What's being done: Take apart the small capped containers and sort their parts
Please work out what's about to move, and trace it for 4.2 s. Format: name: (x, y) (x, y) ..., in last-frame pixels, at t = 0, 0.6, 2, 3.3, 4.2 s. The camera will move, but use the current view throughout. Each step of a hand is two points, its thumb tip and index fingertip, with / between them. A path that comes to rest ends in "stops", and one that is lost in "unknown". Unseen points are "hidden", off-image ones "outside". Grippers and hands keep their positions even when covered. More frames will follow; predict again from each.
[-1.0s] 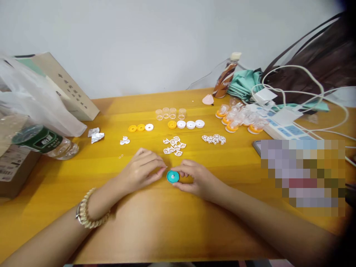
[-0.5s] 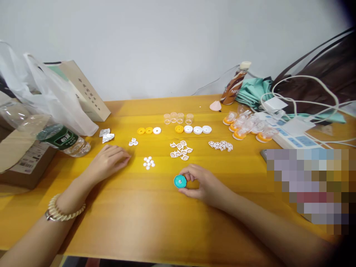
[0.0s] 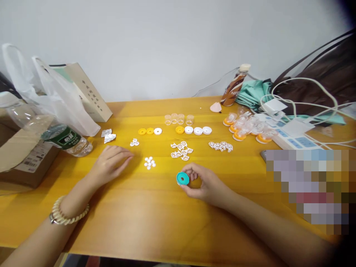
teal disc: (183, 179) (180, 173) (140, 131) stops
small white round insert: hidden (181, 182) (180, 186) (137, 142) (136, 142)
clear plastic cup: hidden hidden (251, 131) (183, 182) (184, 182)
orange cap: hidden hidden (240, 135) (179, 188) (181, 188)
left hand: (130, 160)/(134, 157) (171, 179)/(175, 178) (178, 184)/(182, 182) (138, 141)/(138, 142) (132, 136)/(135, 136)
right hand: (184, 185)/(183, 178) (183, 185)/(182, 169) (244, 130)/(252, 128) (183, 191)/(178, 179) (183, 193)/(181, 183)

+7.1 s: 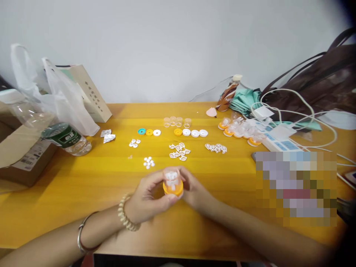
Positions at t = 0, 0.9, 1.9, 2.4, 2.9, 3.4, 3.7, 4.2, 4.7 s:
clear plastic cup: (172, 177) (178, 181) (179, 182) (183, 185) (182, 180) (206, 139) (198, 122) (193, 122) (188, 124)
white lens holder stem: (172, 179) (177, 184) (177, 185) (180, 187) (178, 184) (179, 184) (179, 183) (179, 184) (175, 177)
left hand: (178, 196)/(184, 184) (178, 198)/(181, 189) (178, 195)/(182, 192) (178, 200)/(183, 197) (180, 192)/(185, 190) (180, 194)/(182, 191) (179, 195)/(183, 189) (180, 197)/(183, 190) (178, 186)/(180, 188)
right hand: (170, 183)/(170, 176) (175, 195)/(173, 175) (175, 189)/(178, 164) (179, 191)/(179, 182) (176, 186)/(178, 178) (206, 140)/(213, 135) (197, 122)/(200, 117) (190, 126)/(193, 119) (175, 166)/(175, 167)

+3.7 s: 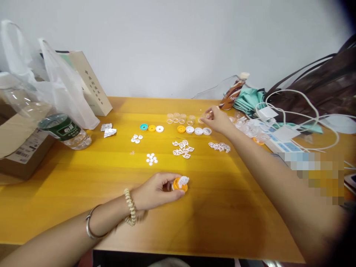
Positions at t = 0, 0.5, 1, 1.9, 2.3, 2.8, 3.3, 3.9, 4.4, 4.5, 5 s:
orange cap: (180, 185) (180, 187) (178, 180) (188, 196) (181, 190) stops
white disc base: hidden hidden hidden (180, 195) (174, 190) hidden hidden hidden hidden hidden hidden
white lens holder stem: (184, 181) (184, 182) (180, 174) (218, 145) (191, 155) (177, 172) (178, 172) (178, 173) (178, 165) stops
left hand: (184, 193)/(187, 187) (185, 194)/(187, 187) (183, 184)/(185, 186) (194, 214)/(195, 199) (184, 203)/(186, 183) (180, 177)/(183, 165) (178, 176)/(183, 166) (174, 174)/(180, 164) (175, 167)/(178, 162) (175, 166)/(180, 162) (175, 161)/(179, 159)
right hand: (201, 119)/(205, 114) (194, 124)/(197, 116) (181, 163)/(180, 164) (222, 144)/(218, 149) (192, 158)/(189, 157) (183, 173)/(185, 170) (180, 170)/(177, 170) (178, 171)/(173, 171) (179, 164)/(173, 166) (180, 164)/(174, 165) (184, 166)/(176, 162)

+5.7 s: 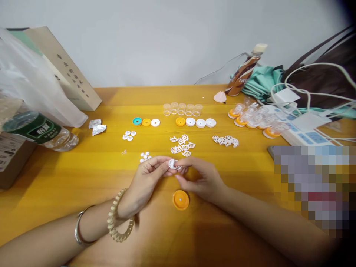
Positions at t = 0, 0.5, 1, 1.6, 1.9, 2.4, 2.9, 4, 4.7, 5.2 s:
white lens holder stem: (172, 164) (171, 167) (170, 168) (170, 168) (170, 168) (174, 174) (177, 174) (174, 173) stops
white lattice basket: (178, 168) (177, 167) (179, 169) (185, 145) stops
white lattice basket: hidden hidden hidden (171, 167) (171, 166) (176, 172) (179, 174) (179, 173) (180, 148) (180, 147)
left hand: (172, 163)/(175, 162) (178, 173)/(179, 162) (180, 171)/(182, 172) (174, 171)/(178, 157) (175, 170)/(178, 158) (179, 174)/(176, 174) (176, 171)/(180, 176) (174, 169)/(178, 180) (173, 168)/(179, 176) (173, 168)/(177, 177)
right hand: (179, 173)/(176, 167) (182, 169)/(179, 175) (185, 170)/(181, 175) (189, 144)/(185, 143) (189, 143)/(184, 142) (177, 172)/(175, 173) (181, 173)/(178, 177) (179, 169)/(180, 172) (182, 146)/(182, 147) (183, 148)/(174, 143)

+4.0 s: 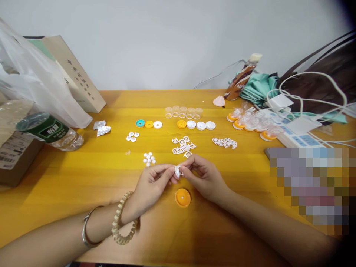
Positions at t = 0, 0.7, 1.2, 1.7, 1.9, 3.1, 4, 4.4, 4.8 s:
orange cap: (182, 197) (182, 197) (182, 197) (182, 197) (182, 197) (183, 196) (180, 118) (184, 122) (184, 122)
white disc base: hidden hidden hidden hidden hidden (176, 197) (183, 193) stops
white lens holder stem: (177, 171) (176, 172) (176, 172) (197, 151) (223, 146) (233, 152) stops
white lattice basket: (181, 172) (182, 149) stops
left hand: (177, 168)/(180, 179) (176, 167)/(181, 175) (176, 167)/(180, 175) (178, 169)/(184, 173) (177, 170)/(184, 173) (187, 209)/(186, 191) (180, 121)/(180, 111) (184, 125)/(184, 115) (180, 193)/(187, 193)
right hand: (181, 168)/(182, 171) (184, 147)/(184, 148) (185, 149)/(176, 144) (199, 153)/(200, 155) (223, 143)/(224, 148) (185, 207)/(188, 192) (189, 201)/(186, 188) stops

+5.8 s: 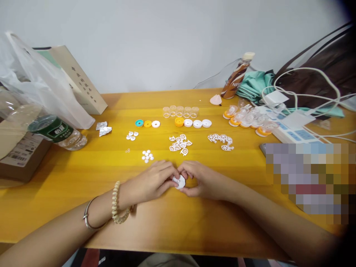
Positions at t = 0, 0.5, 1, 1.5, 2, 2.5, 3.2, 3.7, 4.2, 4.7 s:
small white round pad: hidden hidden (175, 182) (147, 151) (149, 155) (148, 151) (148, 151) (148, 151) (148, 151) hidden
left hand: (176, 182)/(180, 181) (178, 182)/(180, 180) (176, 183)/(176, 182) (145, 147)/(147, 149) (147, 153)/(151, 156) (180, 181)/(185, 178) (181, 182)/(184, 181) (180, 186)/(182, 184) (180, 187)/(182, 185) (150, 153)/(150, 155)

